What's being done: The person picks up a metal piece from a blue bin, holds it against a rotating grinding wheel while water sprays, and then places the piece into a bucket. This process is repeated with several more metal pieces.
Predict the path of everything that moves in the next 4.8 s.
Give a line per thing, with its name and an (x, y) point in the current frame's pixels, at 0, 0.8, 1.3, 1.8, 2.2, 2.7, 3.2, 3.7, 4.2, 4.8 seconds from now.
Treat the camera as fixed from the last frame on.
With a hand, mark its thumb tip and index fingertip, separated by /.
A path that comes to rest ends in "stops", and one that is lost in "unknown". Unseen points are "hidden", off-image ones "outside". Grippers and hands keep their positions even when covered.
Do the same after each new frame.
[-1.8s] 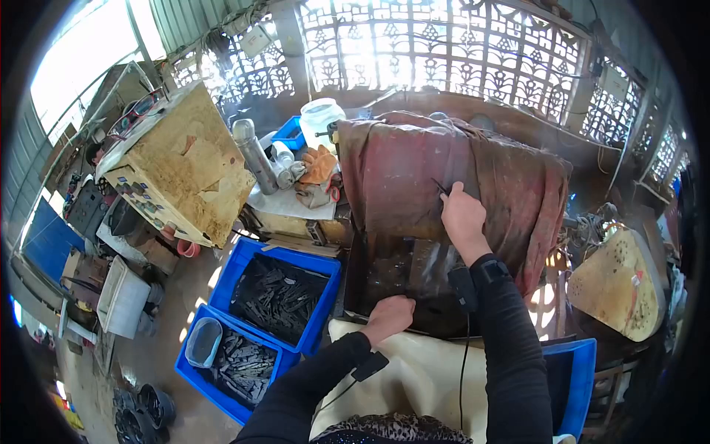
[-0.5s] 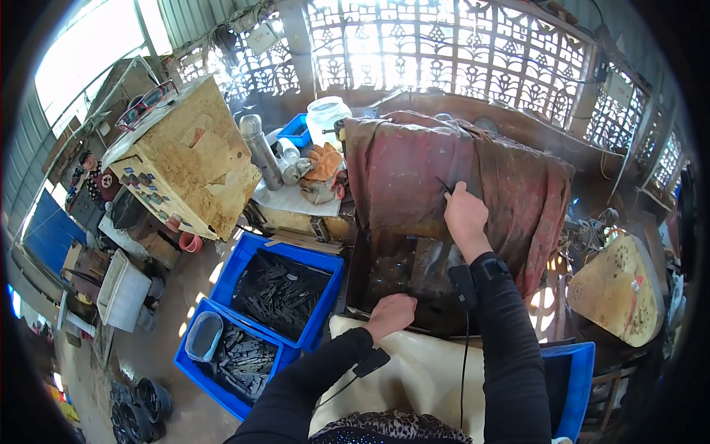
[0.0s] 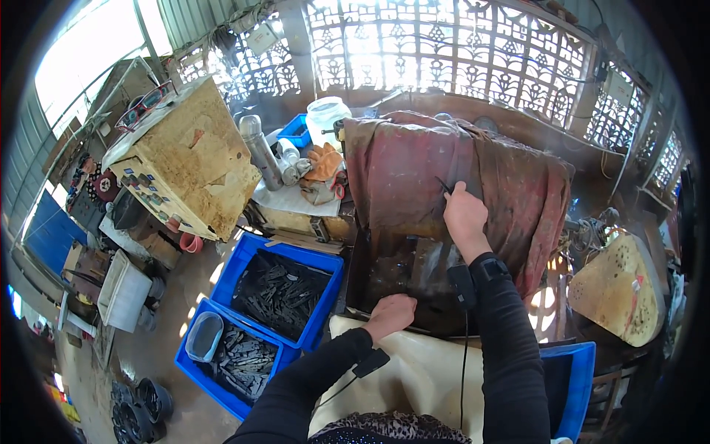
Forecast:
metal clamp jig with rod handle: (440, 252) (440, 263) (439, 304) (445, 322) stops
bunch of dark flat metal strips: (445, 186) (450, 197) (438, 326) (418, 377) (464, 318) (462, 293) (485, 286) (476, 290) stops
dark flat metal piece: hidden hidden (403, 252) (414, 264) (421, 271) (435, 284) (424, 274) (430, 287) (432, 288) (432, 293)
left hand: (409, 308)/(409, 312) (406, 303)/(410, 302) (397, 279)/(405, 264) (399, 287)/(399, 287) (401, 287)/(397, 288) (432, 305)/(432, 298) (408, 282)/(420, 274) (407, 285)/(422, 280) (407, 287)/(424, 284) (406, 292)/(421, 288)
right hand: (447, 196)/(459, 195) (451, 203)/(464, 202) (438, 332)/(447, 321) (428, 381)/(429, 367) (450, 331)/(452, 328) (452, 292)/(452, 285) (479, 298)/(480, 301) (474, 302)/(479, 306) stops

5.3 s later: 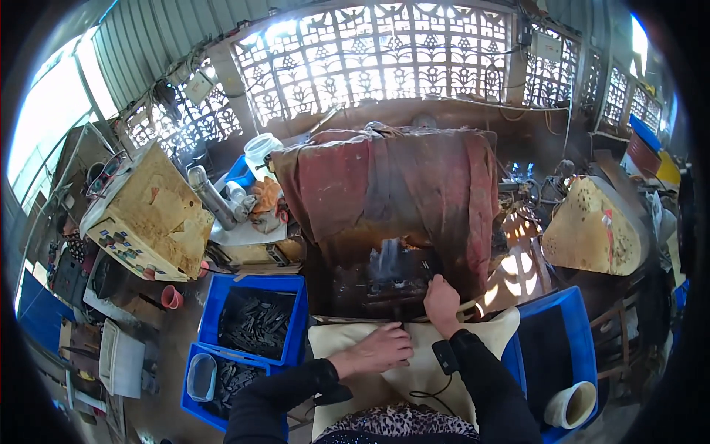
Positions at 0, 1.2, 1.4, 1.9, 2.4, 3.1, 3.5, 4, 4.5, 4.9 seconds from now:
metal clamp jig with rod handle: (396, 304) (399, 248) (392, 246) stops
dark flat metal piece: hidden hidden hidden hidden hidden hidden hidden hidden (239, 376) (263, 323)
left hand: (401, 363)/(413, 353) (390, 209)/(384, 192) (365, 245)/(356, 223) (227, 366)/(224, 360) (255, 389)/(252, 377) (271, 390)/(268, 377) (270, 392)/(268, 377) (266, 389)/(267, 379) (244, 376)/(245, 377) (258, 324)/(262, 320)
right hand: (431, 284)/(435, 286) (436, 284)/(441, 285) (434, 286)/(440, 287) (437, 279)/(444, 279) (442, 277)/(450, 273) (443, 277)/(450, 274) (444, 277)/(451, 274) (445, 277)/(453, 277) (442, 279)/(449, 279) (438, 284)/(442, 284)

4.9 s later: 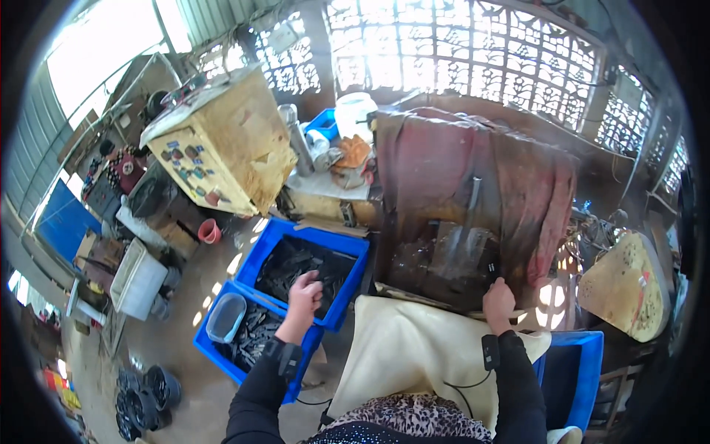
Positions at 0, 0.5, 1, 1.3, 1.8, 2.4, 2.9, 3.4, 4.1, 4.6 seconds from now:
bunch of dark flat metal strips: (493, 272) (494, 273) (493, 273) (492, 274) (495, 273) (497, 259) (477, 177) (470, 171) hidden hidden
dark flat metal piece: (318, 279) (418, 255) (414, 250) (418, 254) (420, 258) (420, 257) (418, 260) (418, 259) hidden hidden
left hand: (314, 278)/(317, 276) (420, 265)/(421, 256) (414, 266)/(419, 249) (415, 271)/(426, 257) (415, 275)/(422, 271) (416, 276)/(421, 274) (417, 278)/(422, 275) (418, 279)/(422, 277) stops
right hand: (493, 286)/(496, 288) (490, 292)/(493, 291) (487, 289)/(491, 290) (487, 292)/(489, 292) (487, 291)/(491, 291) (495, 267)/(500, 272) (478, 183)/(485, 181) (470, 180)/(479, 183) unknown

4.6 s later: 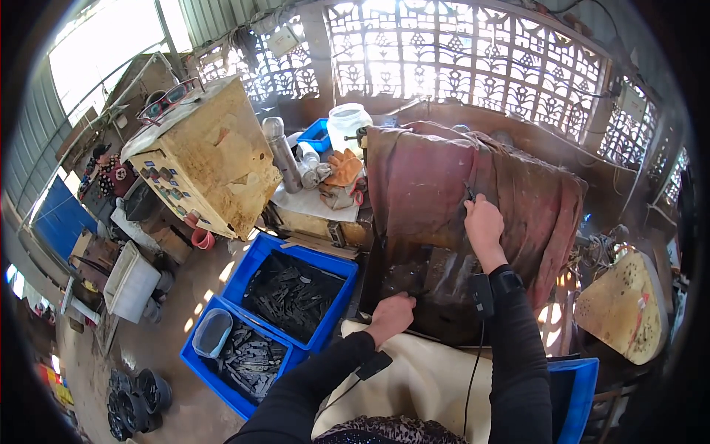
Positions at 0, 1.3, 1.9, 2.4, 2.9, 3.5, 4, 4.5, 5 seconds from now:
metal clamp jig with rod handle: hidden (454, 262) hidden hidden (453, 280) (459, 327) stops
bunch of dark flat metal strips: hidden (470, 194) hidden hidden (469, 236) (428, 377) (474, 324) (475, 304) (496, 295)
dark flat metal piece: hidden hidden hidden hidden (408, 278) (420, 276) (430, 274) (448, 304) (431, 280)
left hand: (408, 309)/(410, 309) (408, 310)/(409, 310) (408, 310)/(409, 311) (407, 311)/(408, 312) (397, 293)/(406, 285) (412, 291)/(411, 289) (411, 292)/(406, 292) (444, 320)/(438, 319) (412, 298)/(425, 289)

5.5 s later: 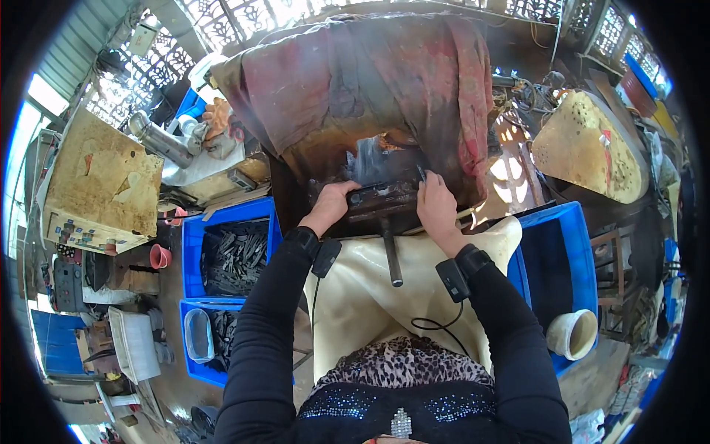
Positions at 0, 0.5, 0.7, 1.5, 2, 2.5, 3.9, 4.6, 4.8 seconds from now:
metal clamp jig with rod handle: (384, 215) (384, 215) (384, 215) (384, 211) (378, 185) (372, 142) (368, 148) stops
left hand: (344, 197)/(359, 186) (344, 198)/(359, 188) (347, 194)/(363, 185) (388, 278)/(408, 265) (383, 175)/(378, 160) (359, 99)/(352, 80) (254, 264)/(257, 264) (271, 260)/(272, 261) (256, 269)/(260, 268)
right hand: (422, 184)/(427, 174) (419, 186)/(425, 177) (425, 185)/(430, 177) (422, 187)/(426, 182) (422, 185)/(428, 177) (424, 187)/(428, 182) (435, 181)/(440, 172) (435, 188)/(440, 181) (428, 188)/(432, 182)

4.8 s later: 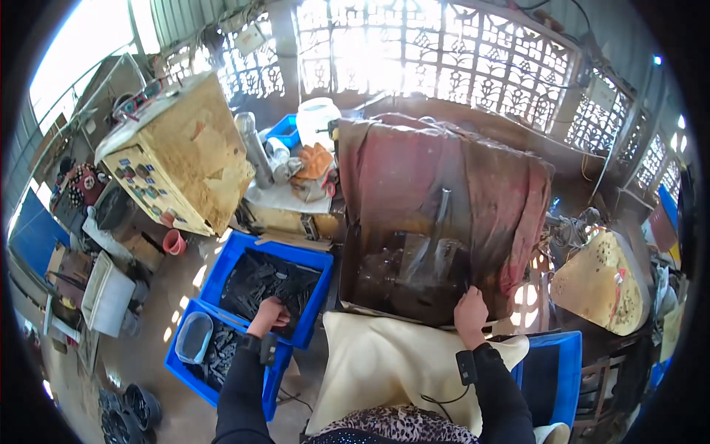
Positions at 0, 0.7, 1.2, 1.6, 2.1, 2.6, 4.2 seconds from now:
bunch of dark flat metal strips: (468, 281) (462, 274) (459, 280) (447, 276) (452, 281) hidden (439, 192)
dark flat metal piece: (283, 314) (402, 249) (402, 270) (392, 264) (397, 266) (393, 260) (405, 270)
left hand: (284, 309)/(288, 310) (400, 273)/(398, 272) (398, 279)/(391, 278) (385, 273)/(384, 271) (387, 275)/(386, 276) (386, 272)/(387, 266) (397, 285)/(405, 271)
right hand: (466, 296)/(470, 293) (460, 289)/(462, 290) (455, 293)/(454, 295) (447, 293)/(445, 292) (449, 299)/(446, 297) (442, 294)/(444, 293) (452, 201)/(461, 198)

